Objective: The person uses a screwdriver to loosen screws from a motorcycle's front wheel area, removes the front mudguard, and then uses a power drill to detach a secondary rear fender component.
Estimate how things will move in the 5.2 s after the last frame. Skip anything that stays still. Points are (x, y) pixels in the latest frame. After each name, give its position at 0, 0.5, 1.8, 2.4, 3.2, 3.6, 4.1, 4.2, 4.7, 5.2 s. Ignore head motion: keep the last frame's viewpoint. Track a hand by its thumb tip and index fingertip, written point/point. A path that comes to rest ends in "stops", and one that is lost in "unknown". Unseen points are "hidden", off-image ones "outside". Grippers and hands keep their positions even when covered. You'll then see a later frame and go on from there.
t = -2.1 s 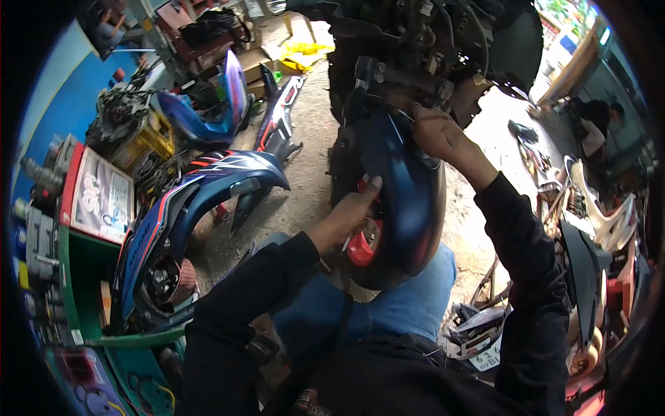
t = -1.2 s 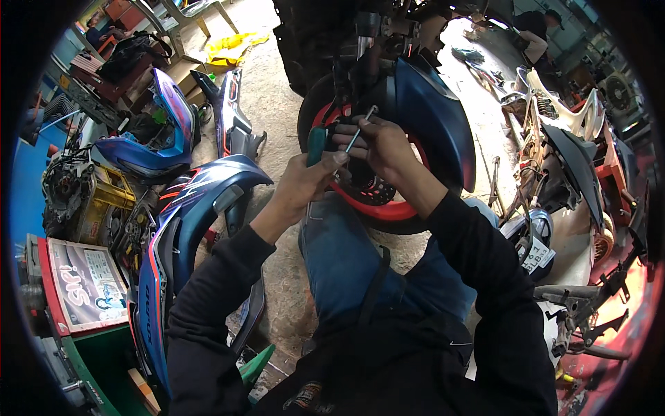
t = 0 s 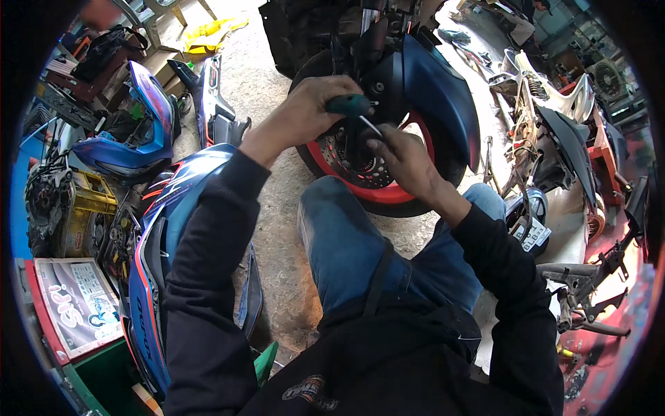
green-handled screwdriver: (347, 105) (346, 84) (356, 83) (362, 86) (354, 94) (364, 94) (350, 136) (342, 131) (341, 133) (359, 136)
large silver hex key: (373, 128) (373, 120) (364, 119) (371, 125) (378, 74) (380, 74) (376, 162) (371, 161) (365, 160) (362, 162)
left hand: (358, 116)/(367, 102) (370, 98)/(361, 88) (372, 93)/(365, 85) (377, 90)/(364, 90) (364, 99)/(355, 89) (370, 93)/(366, 82) (364, 144)/(358, 134) (364, 139)/(358, 130) (360, 140)/(356, 133) (369, 141)/(366, 131)
right hand: (370, 148)/(373, 140) (364, 134)/(357, 139) (364, 134)/(356, 149) (373, 130)/(372, 157) (399, 59)/(403, 53) (401, 58)/(407, 55) (381, 170)/(378, 164) (374, 168)/(371, 162) (367, 171)/(367, 165) (355, 163)/(350, 161)

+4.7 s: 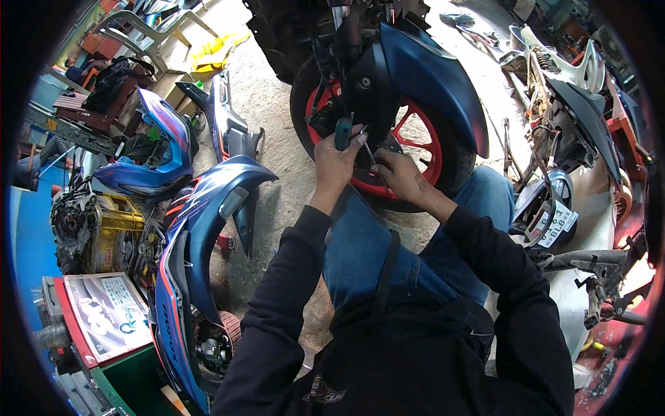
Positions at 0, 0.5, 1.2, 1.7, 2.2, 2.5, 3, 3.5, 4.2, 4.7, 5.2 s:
green-handled screwdriver: (343, 133) (361, 135) (342, 125) (348, 119) (344, 121) (341, 124) (340, 125) (319, 143) (296, 190) (324, 195) (294, 166)
large silver hex key: (372, 158) (369, 161) (376, 150) (375, 147) (382, 128) (368, 121) (363, 117) (347, 133) (340, 160) (348, 159) (342, 159)
small thin hex key: hidden hidden hidden hidden (353, 178) (361, 176) (361, 175) (349, 201) hidden hidden hidden
left hand: (363, 138)/(358, 132) (371, 138)/(368, 128) (364, 130)/(365, 132) (363, 126)/(359, 139) (362, 126)/(367, 133) (359, 127)/(363, 131) (357, 126)/(360, 134) (337, 145)/(340, 152) (313, 183)/(311, 192) (332, 191)/(324, 188) (308, 164)/(316, 178)
right hand: (375, 168)/(375, 162) (363, 162)/(359, 160) (383, 161)/(384, 169) (380, 147)/(383, 168) (399, 128)/(407, 127) (380, 105)/(385, 104) (372, 95)/(366, 91) (366, 105)/(366, 98) (362, 136)/(358, 139) (363, 131)/(360, 134) (357, 135)/(349, 138)

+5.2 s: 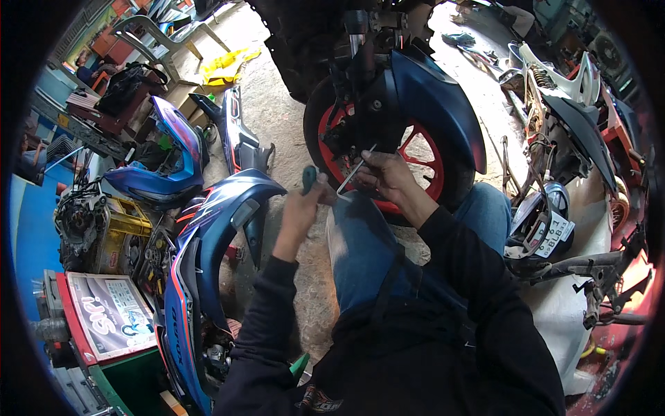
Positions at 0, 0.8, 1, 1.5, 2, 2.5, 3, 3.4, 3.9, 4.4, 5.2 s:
green-handled screwdriver: (309, 180) (360, 146) (361, 151) (363, 147) (360, 146) (360, 145) (359, 141) (357, 145) (354, 146) (350, 164) (313, 202)
large silver hex key: (352, 175) (349, 182) (350, 186) (349, 185) (346, 181) (344, 179) (345, 180) (347, 186) (352, 188) (348, 191) (322, 216)
small thin hex key: hidden hidden hidden hidden hidden hidden (309, 184) hidden hidden hidden (298, 248)
left hand: (322, 178)/(328, 192) (359, 173)/(341, 166) (366, 178)/(350, 175) (362, 174)/(345, 169) (364, 168)/(344, 169) (363, 168)/(339, 165) (364, 165)/(345, 165) (361, 170)/(340, 165) (358, 168)/(349, 170) (354, 180)/(351, 189) (321, 212)/(322, 218)
right hand: (366, 153)/(359, 156) (367, 157)/(359, 157) (366, 158)/(359, 158) (370, 155)/(363, 155) (367, 156)/(360, 157) (365, 155)/(358, 153) (368, 153)/(361, 154) (365, 154)/(359, 156) (366, 152)/(359, 156) (372, 148)/(364, 152) (333, 203)/(334, 208)

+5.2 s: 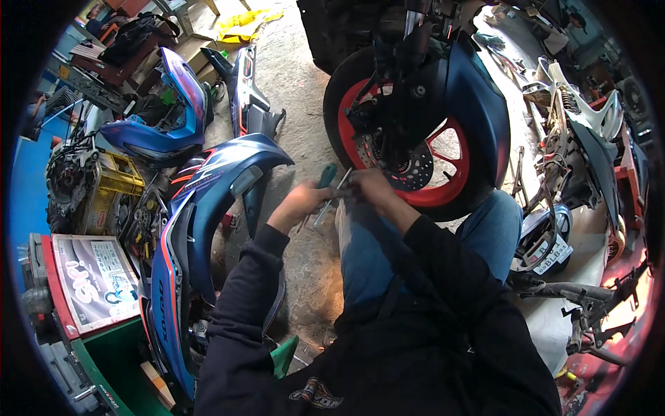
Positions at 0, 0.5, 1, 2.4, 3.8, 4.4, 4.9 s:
green-handled screwdriver: (326, 177) (373, 101) (371, 106) (343, 183) stops
large silver hex key: (335, 193) (383, 132) (387, 110) (389, 110) (382, 130) (374, 116) (383, 116)
small thin hex key: (303, 224) (346, 172) hidden (314, 205) stops
left hand: (336, 190)/(335, 196) (396, 121)/(393, 131) (399, 138)/(370, 129) (386, 146)/(377, 115) (391, 132)/(378, 117) (390, 117)/(375, 117) (405, 113)/(377, 111)
right hand: (349, 181)/(349, 187) (416, 98)/(404, 96) (413, 90)/(409, 91) (408, 98)/(402, 98) (404, 93)/(398, 95) (407, 90)/(398, 90) (411, 88)/(399, 88)

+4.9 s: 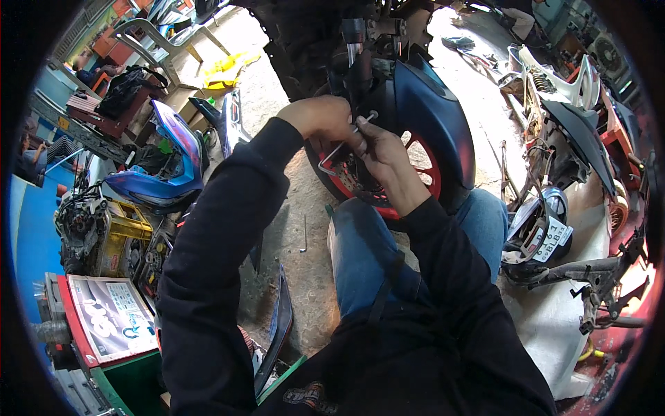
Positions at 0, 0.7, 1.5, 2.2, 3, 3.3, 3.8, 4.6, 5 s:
dark blue front mudguard: (427, 112) (427, 112) (427, 112) (427, 112) (427, 112) (427, 112) (427, 112) (418, 107) (434, 92)
large silver hex key: (339, 148) (344, 149) (326, 149) (338, 156) (355, 166) (353, 184) (340, 219) hidden hidden
silver fender bolt: (373, 114) (364, 116) (360, 118) (364, 119) (366, 122) hidden hidden hidden hidden
left hand: (355, 141)/(333, 144) (342, 128)/(332, 116) (348, 142)/(331, 138) (342, 122)/(346, 114) (359, 121)/(358, 113) (324, 156)/(320, 148) (314, 202)/(313, 193) (380, 133)/(369, 113) (397, 116)/(390, 103)
right hand: (360, 116)/(351, 119) (351, 116)/(343, 116) (358, 116)/(351, 119) (356, 127)/(351, 125) (355, 137)/(358, 141) (339, 156)/(335, 158) (322, 199)/(321, 202) (412, 117)/(421, 77) (431, 89)/(439, 63)

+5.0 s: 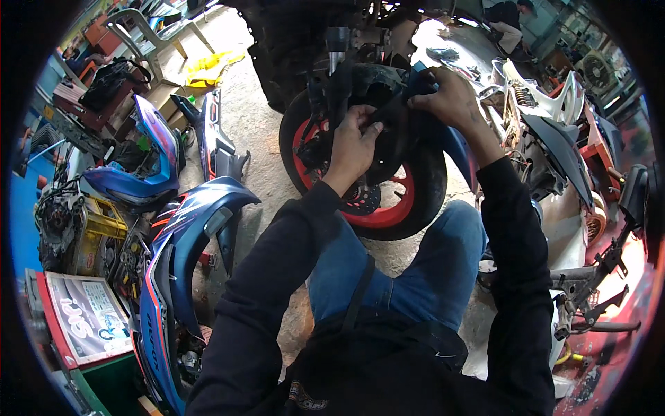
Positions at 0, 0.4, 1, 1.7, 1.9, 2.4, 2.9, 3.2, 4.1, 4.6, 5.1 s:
dark blue front mudguard: (418, 104) (482, 99) (506, 103) (472, 107) (464, 111) (444, 142) (462, 157) (463, 159) (477, 159) stops
large silver hex key: hidden hidden hidden hidden hidden hidden hidden hidden (459, 107) (439, 111) hidden
left hand: (379, 126)/(373, 112) (449, 117)/(445, 101) (499, 147)/(500, 131) (499, 142)/(494, 121) (491, 143)/(485, 123) (470, 164)/(458, 156) (462, 148)/(451, 139) (465, 146)/(452, 135) (440, 111)/(442, 103) (423, 109)/(429, 84) (418, 109)/(423, 99)
right hand: (415, 101)/(425, 75) (488, 109)/(499, 86) (524, 131)/(525, 114) (500, 124)/(497, 109) (487, 121)/(486, 113) (464, 143)/(460, 135) (467, 158)/(459, 148) (466, 151)/(459, 144) (478, 107)/(471, 105) (448, 129)/(450, 131) (420, 121)/(421, 118)

